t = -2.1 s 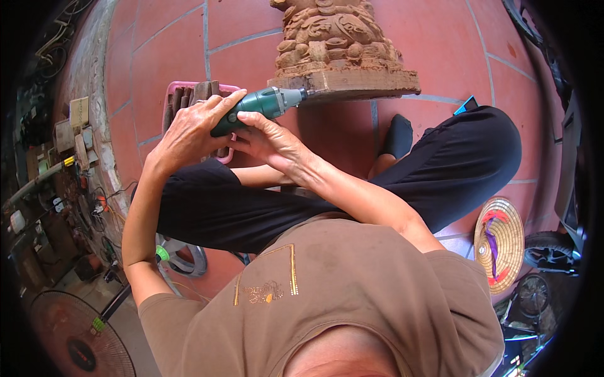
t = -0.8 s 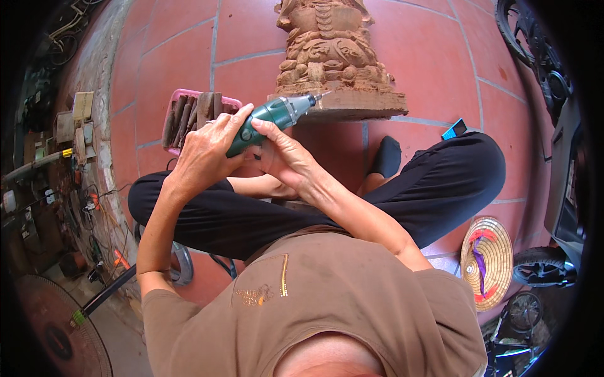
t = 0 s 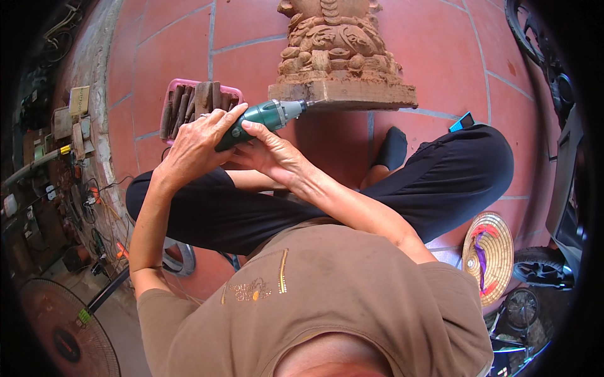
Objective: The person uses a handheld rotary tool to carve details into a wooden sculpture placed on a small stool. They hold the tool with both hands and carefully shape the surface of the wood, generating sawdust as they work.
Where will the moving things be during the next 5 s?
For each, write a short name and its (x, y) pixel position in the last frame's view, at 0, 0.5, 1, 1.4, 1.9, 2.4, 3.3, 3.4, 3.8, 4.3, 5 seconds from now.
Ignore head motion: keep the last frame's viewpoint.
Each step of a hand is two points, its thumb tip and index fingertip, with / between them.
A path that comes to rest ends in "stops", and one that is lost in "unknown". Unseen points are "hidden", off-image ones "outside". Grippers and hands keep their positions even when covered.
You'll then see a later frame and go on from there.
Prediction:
green handheld rotary tool: (261, 119) (260, 119) (259, 114) (259, 104) (260, 110) (260, 104) (260, 116) (259, 112) (258, 103) (260, 112) (259, 101)
left hand: (226, 149)/(245, 102) (228, 146)/(244, 103) (226, 142)/(245, 98) (226, 133)/(245, 87) (227, 140)/(246, 96) (228, 135)/(243, 89) (226, 146)/(245, 98) (225, 144)/(244, 96) (226, 134)/(243, 87) (225, 144)/(244, 96) (224, 133)/(242, 86)
right hand: (247, 124)/(235, 121) (245, 125)/(233, 121) (245, 121)/(234, 119) (245, 109)/(235, 104) (247, 118)/(238, 114) (255, 107)/(243, 102) (252, 119)/(241, 113) (252, 116)/(241, 110) (251, 105)/(242, 98) (252, 116)/(242, 108) (250, 105)/(241, 96)

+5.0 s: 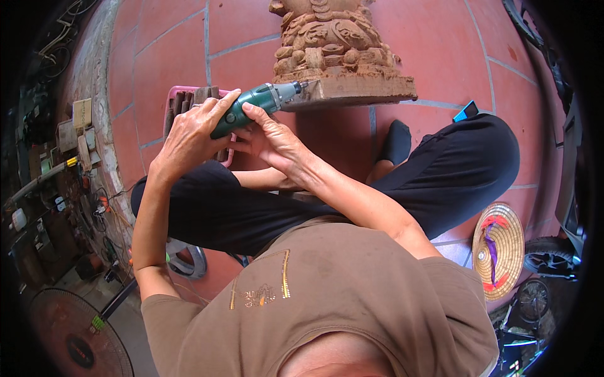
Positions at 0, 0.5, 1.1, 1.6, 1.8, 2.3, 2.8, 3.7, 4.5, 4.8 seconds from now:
green handheld rotary tool: (255, 104) (257, 117) (254, 104) (257, 119) (256, 121) (254, 118) (255, 113) (230, 123) (233, 116) (232, 114)
left hand: (224, 138)/(237, 90) (224, 148)/(239, 101) (224, 136)/(238, 90) (225, 150)/(240, 104) (225, 150)/(240, 107) (224, 148)/(235, 104) (225, 143)/(236, 99) (201, 153)/(211, 110) (203, 147)/(214, 104) (204, 144)/(215, 101)
right hand: (246, 108)/(238, 100) (248, 120)/(240, 114) (246, 108)/(238, 101) (248, 123)/(239, 117) (247, 124)/(238, 118) (244, 123)/(237, 116) (245, 118)/(240, 112) (218, 130)/(212, 128) (223, 121)/(215, 120) (223, 118)/(215, 119)

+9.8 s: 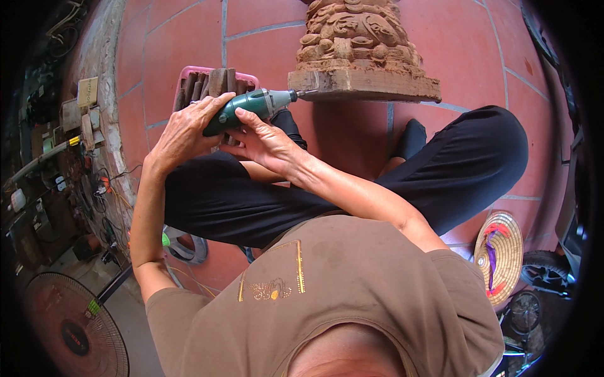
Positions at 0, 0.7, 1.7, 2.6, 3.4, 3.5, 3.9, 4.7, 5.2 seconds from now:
green handheld rotary tool: (249, 107) (247, 94) (248, 99) (249, 108) (249, 93) (248, 96) (249, 108) (250, 100) (248, 99)
right hand: (239, 112)/(229, 108) (238, 100)/(227, 100) (239, 103)/(229, 101) (240, 112)/(230, 108) (239, 98)/(229, 95) (239, 101)/(229, 98) (240, 112)/(230, 108) (242, 105)/(231, 103) (243, 103)/(230, 103)

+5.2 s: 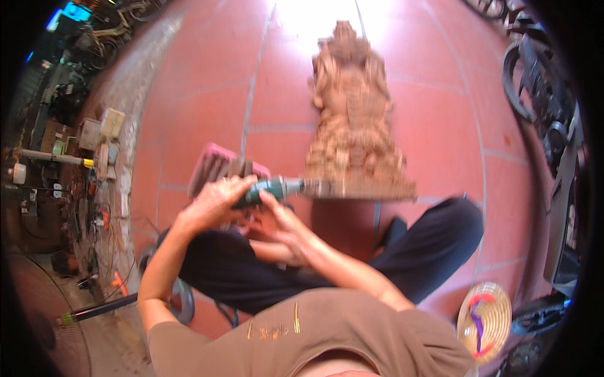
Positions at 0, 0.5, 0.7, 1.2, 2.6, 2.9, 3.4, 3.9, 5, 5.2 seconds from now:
green handheld rotary tool: (265, 190) (267, 194) (265, 198) (268, 187) (266, 190) (265, 196) (266, 186) (266, 194) (288, 193) (288, 193)
left hand: (242, 214)/(254, 177) (242, 216)/(257, 180) (241, 220)/(257, 184) (243, 210)/(256, 175) (234, 207)/(254, 175) (235, 212)/(254, 181) (236, 205)/(254, 172) (233, 210)/(253, 180) (251, 208)/(278, 177) (251, 207)/(278, 177)
right hand: (261, 193)/(249, 190) (262, 196)/(251, 191) (262, 199)/(251, 195) (262, 190)/(249, 186) (259, 192)/(249, 187) (258, 199)/(248, 193) (260, 187)/(249, 183) (258, 196)/(248, 191) (281, 196)/(270, 188) (281, 196)/(271, 185)

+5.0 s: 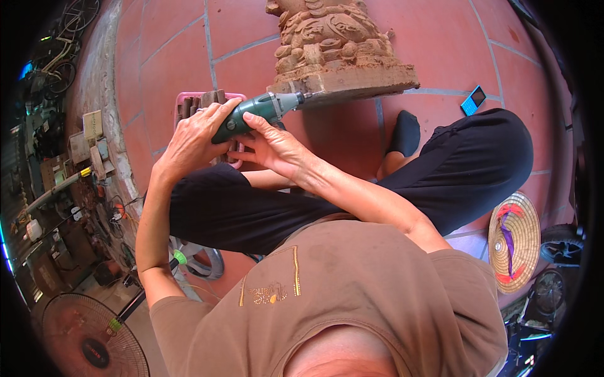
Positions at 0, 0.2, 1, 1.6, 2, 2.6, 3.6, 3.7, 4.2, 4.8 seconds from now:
green handheld rotary tool: (258, 111) (258, 111) (257, 105) (255, 99) (256, 103) (255, 102) (258, 109) (258, 110) (258, 109) (256, 103)
left hand: (223, 141)/(239, 97) (223, 141)/(239, 97) (224, 136)/(238, 93) (223, 129)/(235, 85) (223, 132)/(236, 88) (224, 131)/(236, 89) (227, 139)/(237, 95) (227, 141)/(238, 96) (229, 141)/(238, 97) (227, 133)/(237, 89)
right hand: (248, 116)/(237, 113) (248, 116)/(237, 109) (246, 111)/(237, 106) (245, 103)/(236, 102) (246, 106)/(237, 105) (247, 105)/(236, 103) (248, 114)/(239, 110) (248, 116)/(240, 112) (248, 113)/(238, 112) (246, 107)/(237, 104)

